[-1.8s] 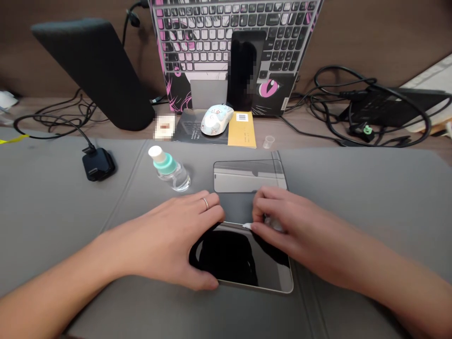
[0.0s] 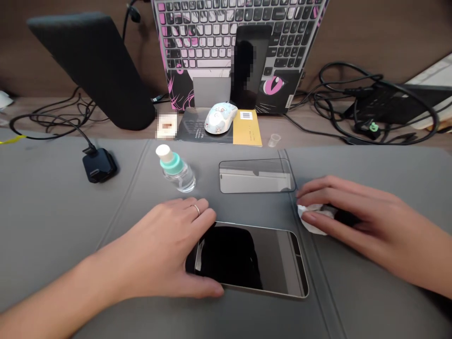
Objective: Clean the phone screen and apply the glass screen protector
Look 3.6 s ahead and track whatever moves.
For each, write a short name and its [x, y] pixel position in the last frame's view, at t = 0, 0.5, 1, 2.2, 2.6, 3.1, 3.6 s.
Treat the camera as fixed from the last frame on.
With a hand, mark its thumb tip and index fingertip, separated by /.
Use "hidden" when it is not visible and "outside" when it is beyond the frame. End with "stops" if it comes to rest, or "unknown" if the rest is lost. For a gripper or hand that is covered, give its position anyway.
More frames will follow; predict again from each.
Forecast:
white crumpled tissue: [314, 218] [314, 215] [315, 203] [298, 207] [239, 198] [254, 197] [261, 185]
small clear spray bottle with teal collar: [177, 170] [177, 170] [177, 170] [179, 171] [197, 170] [201, 204] [215, 186]
left hand: [219, 280]/[197, 240] [208, 281]/[211, 231] [198, 283]/[213, 226] [151, 139]/[192, 151] [198, 116]/[215, 174] [202, 121]/[211, 214] [259, 201]/[222, 185]
right hand: [308, 212]/[301, 212] [316, 227]/[288, 217] [323, 211]/[305, 203] [297, 202]/[290, 198] [235, 181]/[234, 177] [259, 173]/[256, 173] [269, 167]/[266, 162]

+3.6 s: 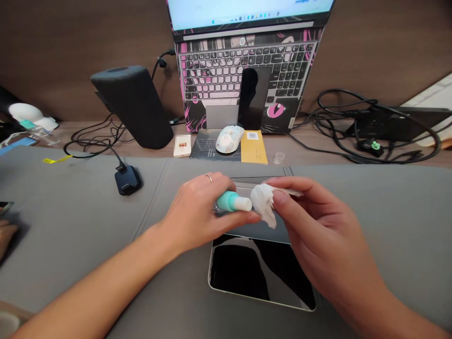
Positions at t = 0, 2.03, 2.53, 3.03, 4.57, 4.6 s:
white crumpled tissue: [264, 202] hidden hidden hidden [269, 251] [269, 251]
small clear spray bottle with teal collar: [225, 202] [211, 206] [211, 207] [206, 196] [189, 184] [189, 184]
left hand: [263, 216]/[231, 201] [234, 195]/[220, 218] [232, 204]/[221, 217] [204, 167]/[219, 203] [130, 174]/[189, 181] [130, 174]/[189, 181]

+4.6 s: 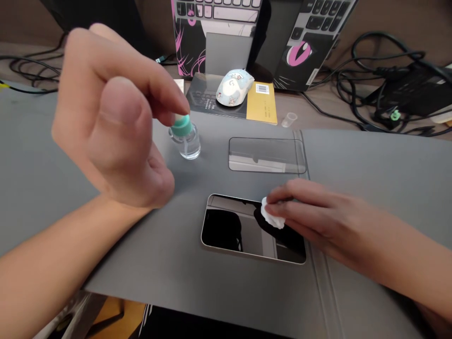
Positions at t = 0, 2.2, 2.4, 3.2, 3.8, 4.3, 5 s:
white crumpled tissue: [273, 213] hidden hidden [278, 214] [265, 211] [324, 174] [322, 173]

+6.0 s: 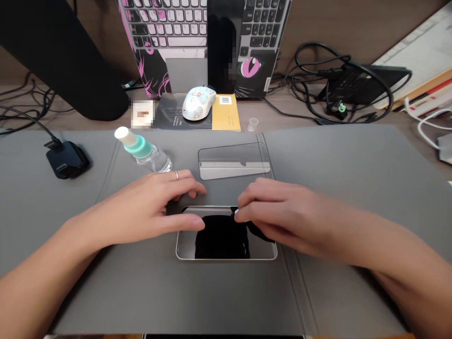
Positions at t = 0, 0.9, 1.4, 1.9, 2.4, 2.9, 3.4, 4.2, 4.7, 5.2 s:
white crumpled tissue: [238, 215] [231, 221] [257, 222] [283, 230] [262, 196] [232, 229] [249, 197] [250, 219] [276, 203] [268, 218]
left hand: [205, 218]/[202, 199] [188, 206]/[206, 199] [190, 206]/[206, 198] [189, 205]/[205, 198] [195, 204]/[206, 198] [192, 201]/[206, 199] stops
right hand: [263, 215]/[245, 226] [257, 218]/[249, 233] [265, 218]/[264, 231] [281, 223]/[297, 243] [259, 203]/[257, 213] [244, 213]/[240, 226] [251, 202]/[249, 215] [261, 215]/[264, 234] [271, 206]/[278, 219] [268, 217]/[276, 234]

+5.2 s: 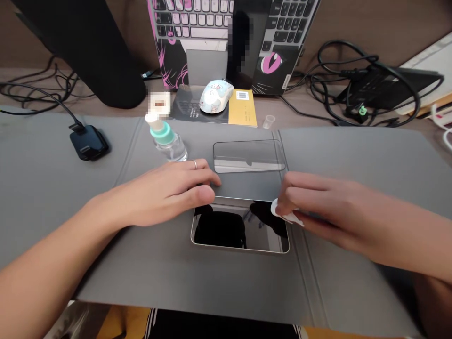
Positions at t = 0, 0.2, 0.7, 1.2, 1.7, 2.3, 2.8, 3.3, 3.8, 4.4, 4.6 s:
white crumpled tissue: [284, 212] [270, 225] [283, 195] [250, 200] [294, 260] [293, 263] [242, 186] [257, 188] [268, 207] [251, 205] [239, 199]
left hand: [215, 188]/[219, 188] [215, 188]/[219, 188] [213, 188]/[218, 188] [217, 184]/[214, 191] [219, 186]/[205, 194] [219, 183]/[199, 195] [204, 189]/[218, 172] [205, 195]/[218, 176] [203, 192]/[214, 183] [236, 223]/[218, 185] [248, 218]/[222, 193]
right hand: [284, 211]/[291, 228] [280, 220]/[286, 236] [280, 194]/[279, 200] [254, 206]/[239, 205] [294, 269]/[280, 266] [295, 267]/[291, 277] [244, 187]/[238, 193] [256, 187]/[256, 197] [266, 203]/[265, 211] [257, 184]/[251, 193] [244, 183]/[240, 189]

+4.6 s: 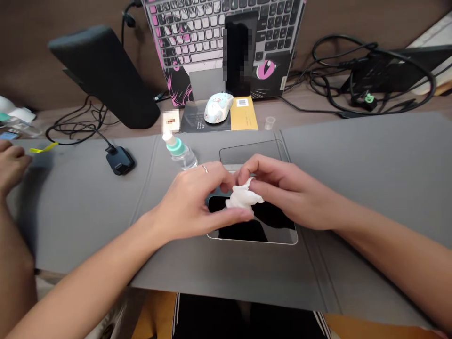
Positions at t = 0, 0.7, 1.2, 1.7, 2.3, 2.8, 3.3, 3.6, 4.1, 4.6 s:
white crumpled tissue: [244, 196] [235, 177] [254, 185] [230, 230] [238, 207] [243, 213] [253, 200] [274, 250] [272, 197] [274, 207]
left hand: [253, 211]/[229, 192] [246, 182]/[230, 189] [223, 190]/[232, 200] [202, 180]/[231, 171] [204, 184]/[231, 173] [208, 184]/[234, 175] [208, 185]/[233, 176] [210, 186]/[233, 181] [209, 181]/[231, 180] [210, 182]/[231, 183]
right hand: [246, 181]/[244, 187] [239, 189]/[210, 154] [260, 184]/[241, 184] [238, 223]/[237, 229] [242, 216]/[243, 221] [250, 211]/[244, 218] [260, 201]/[251, 204] [275, 236]/[276, 254] [279, 189]/[270, 201] [280, 202]/[269, 210]

